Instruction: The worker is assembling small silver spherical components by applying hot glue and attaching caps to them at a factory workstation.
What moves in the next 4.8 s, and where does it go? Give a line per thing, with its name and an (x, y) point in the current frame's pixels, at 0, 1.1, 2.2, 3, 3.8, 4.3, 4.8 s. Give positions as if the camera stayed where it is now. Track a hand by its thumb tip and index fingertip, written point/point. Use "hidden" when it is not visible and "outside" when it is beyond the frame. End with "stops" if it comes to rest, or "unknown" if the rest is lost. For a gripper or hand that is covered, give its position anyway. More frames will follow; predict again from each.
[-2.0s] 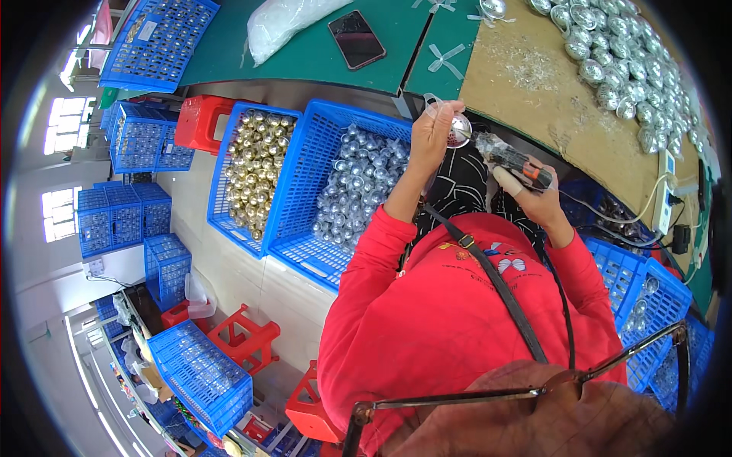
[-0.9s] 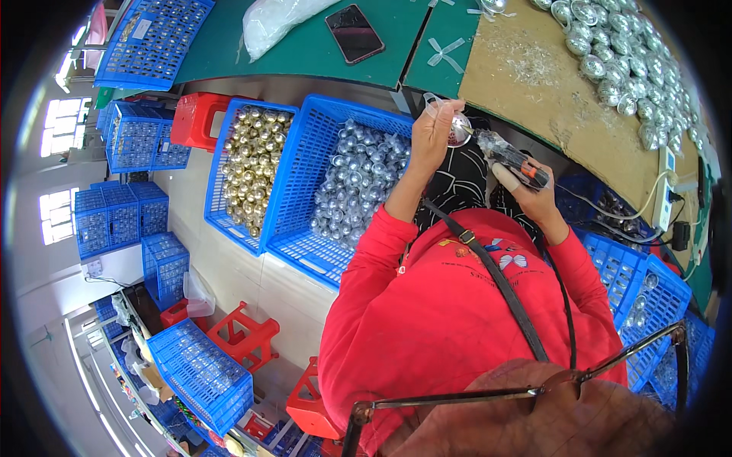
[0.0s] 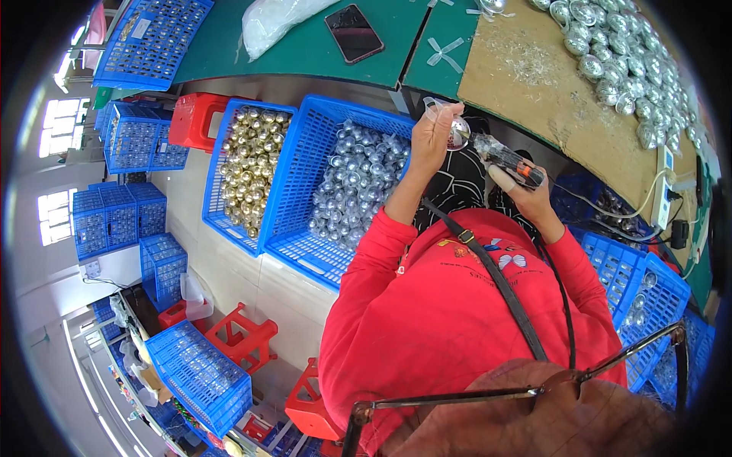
black and orange hot glue gun: (507, 159) (537, 85) stops
silver ball ornament: (455, 133) (415, 126) (440, 121) (440, 127) (444, 135) stops
sheer white ribbon bow: (443, 54) (445, 53) (434, 127) stops
left hand: (447, 111)/(458, 108) (398, 108)/(411, 101) (424, 103)/(436, 100) (429, 109)/(441, 105) (435, 135)/(438, 108) (437, 134)/(435, 103) (437, 137)/(432, 105)
right hand: (495, 175)/(492, 160) (454, 45)/(452, 30) (447, 131)/(448, 130) (445, 130)/(448, 129) (448, 133)/(452, 124) (455, 128)/(450, 106) (459, 120)/(456, 112)

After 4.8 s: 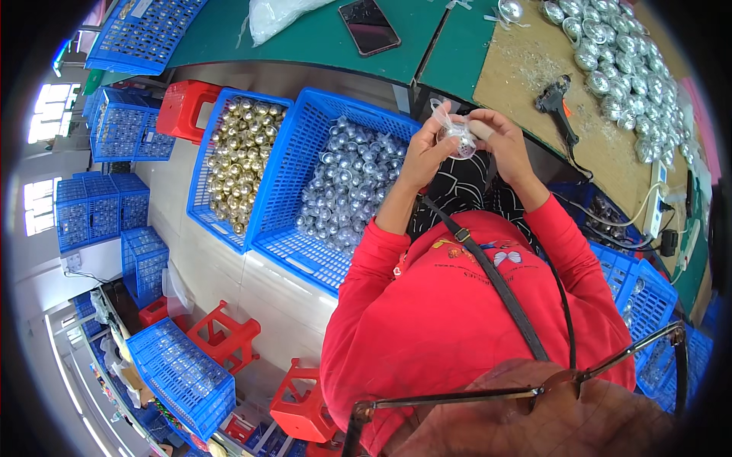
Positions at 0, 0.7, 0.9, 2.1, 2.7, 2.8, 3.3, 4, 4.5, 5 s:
silver ball ornament: (461, 142) (463, 143) (463, 147) (461, 155) (382, 154) (365, 163) hidden hidden hidden hidden
silver ball ornament: (510, 10) (510, 10) (510, 10) (510, 10) (510, 10) (510, 10) (524, 10) (500, 85) (502, 107) (501, 115)
sheer white ribbon bow: (455, 131) (457, 134) (458, 139) (458, 145) (377, 149) hidden hidden hidden hidden hidden
left hand: (454, 138)/(448, 105) (460, 143)/(454, 107) (459, 146)/(444, 103) (458, 153)/(444, 107) (377, 160)/(363, 139) (358, 168)/(350, 152) (337, 193)/(334, 193) (461, 98)/(451, 67) (475, 118)/(482, 87) (471, 119)/(479, 99)
right hand: (476, 123)/(471, 115) (473, 138)/(472, 112) (474, 134)/(474, 109) (474, 150)/(475, 112) (504, 96)/(503, 82) (525, 45)/(519, 25) (519, 8)/outside (507, 89)/(497, 65) (510, 115)/(501, 87) (515, 125)/(503, 97)

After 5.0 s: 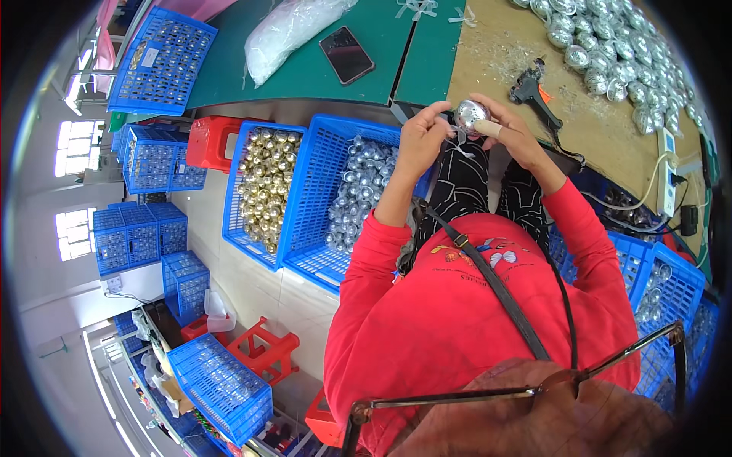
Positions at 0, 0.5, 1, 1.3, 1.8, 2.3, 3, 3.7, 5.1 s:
silver ball ornament: (470, 117) (467, 123) (464, 125) (464, 129) (461, 138) (456, 146) (455, 158) (448, 164) (437, 168)
left hand: (442, 126)/(448, 105) (443, 126)/(444, 105) (440, 123)/(439, 105) (439, 127)/(440, 109) (430, 132)/(429, 111) (423, 149)/(423, 119) (429, 139)/(437, 149) (420, 132)/(427, 145) (445, 174)/(430, 140)
right hand: (481, 123)/(471, 98) (482, 126)/(470, 104) (469, 140)/(463, 111) (458, 145)/(463, 111) (457, 152)/(460, 121) (459, 148)/(456, 127) (460, 158)/(453, 139) (459, 156)/(448, 144) (437, 156)/(434, 156)

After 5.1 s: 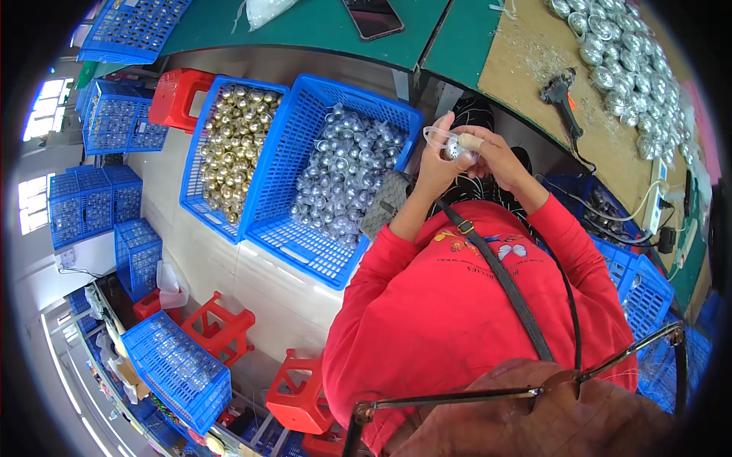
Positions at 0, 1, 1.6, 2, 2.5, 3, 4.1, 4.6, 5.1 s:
black and orange hot glue gun: (559, 93) (559, 93) (553, 90) (554, 95) (537, 137) (530, 145) (543, 151) (542, 155) (536, 155)
silver ball ornament: (460, 149) (454, 159) (461, 143) (470, 133) (475, 130) (475, 131) (475, 137) (474, 140) (477, 144)
left hand: (469, 156)/(450, 118) (435, 139)/(449, 129) (447, 122)/(457, 114) (458, 112)/(468, 106) (466, 106)/(472, 101) (467, 106)/(473, 101) (466, 114)/(472, 107) (465, 116)/(472, 109) (468, 119)/(475, 112)
right hand: (465, 136)/(454, 135) (469, 144)/(461, 133) (561, 105)/(569, 94) (557, 115)/(567, 96) (529, 150)/(528, 139) (521, 161)/(516, 154) (531, 165)/(525, 154) (529, 171)/(525, 163) (523, 171)/(517, 161)

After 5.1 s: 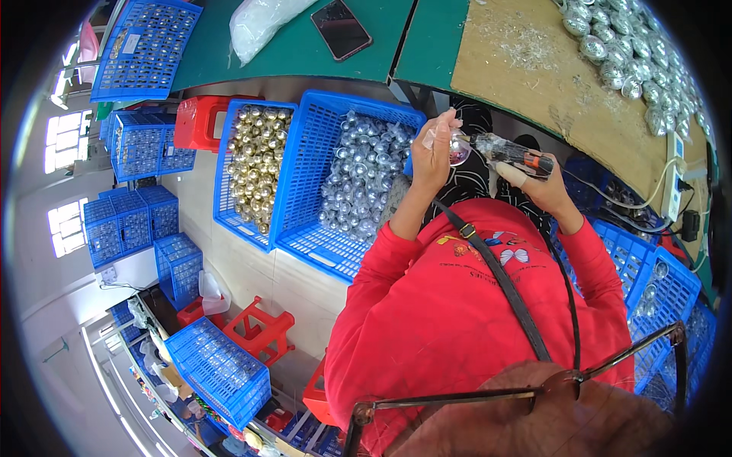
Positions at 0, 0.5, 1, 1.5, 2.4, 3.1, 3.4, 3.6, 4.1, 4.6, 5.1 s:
black and orange hot glue gun: (511, 153) (518, 161) (531, 158) (530, 152) (526, 66) stops
silver ball ornament: (456, 147) (454, 148) (451, 147) (453, 140) (423, 129) (390, 109) (410, 120) (421, 129) (435, 139) stops
sheer white ribbon bow: outside outside outside outside outside (494, 8) (452, 54) (448, 82) (451, 103) (443, 94) (466, 94)
left hand: (442, 125)/(452, 114) (440, 126)/(451, 116) (436, 126)/(446, 115) (437, 118)/(448, 107) (404, 111)/(417, 99) (364, 94)/(383, 77) (390, 97)/(408, 84) (405, 100)/(430, 94) (421, 109)/(446, 110) (420, 107)/(439, 96) (420, 109)/(438, 98)
right hand: (502, 171)/(497, 160) (507, 178)/(504, 165) (522, 173)/(518, 160) (518, 169)/(518, 158) outside outside (465, 54)/(466, 57) (467, 81)/(470, 81) (463, 74)/(460, 78) (456, 103)/(450, 95) (482, 92)/(478, 90)

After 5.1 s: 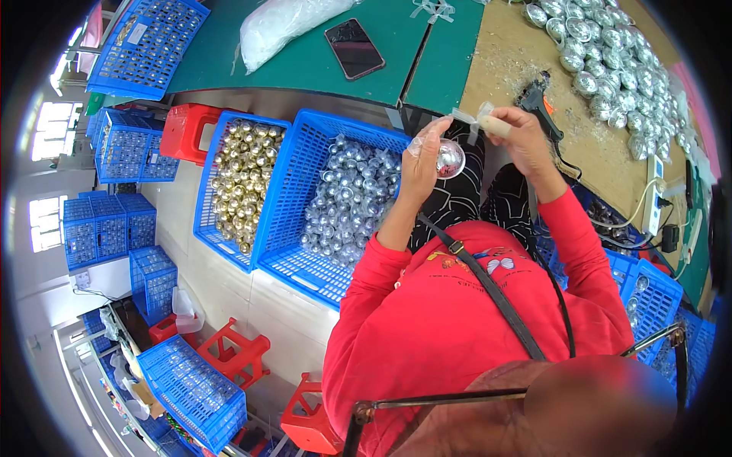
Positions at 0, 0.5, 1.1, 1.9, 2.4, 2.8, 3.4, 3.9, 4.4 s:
silver ball ornament: (447, 159) (454, 165) (454, 174) (454, 177) (453, 179) (449, 182) (447, 186) (454, 174) (456, 175)
sheer white ribbon bow: (475, 122) (463, 166) (455, 166) (454, 166) (448, 169) (444, 168) (445, 175) (449, 169) (450, 168)
left hand: (432, 134)/(448, 124) (444, 139)/(459, 131) (445, 146)/(459, 136) (442, 150)/(461, 143) (449, 178)/(458, 141) (446, 182)/(434, 123) (440, 182)/(423, 126) (451, 185)/(423, 125) (454, 178)/(419, 127)
right hand: (490, 121)/(485, 119) (476, 175)/(474, 170) (469, 162)/(466, 160) (463, 168)/(459, 162) (460, 170)/(460, 162) (456, 167)/(457, 133) (465, 170)/(451, 147) (446, 194)/(465, 138) (449, 193)/(468, 140)

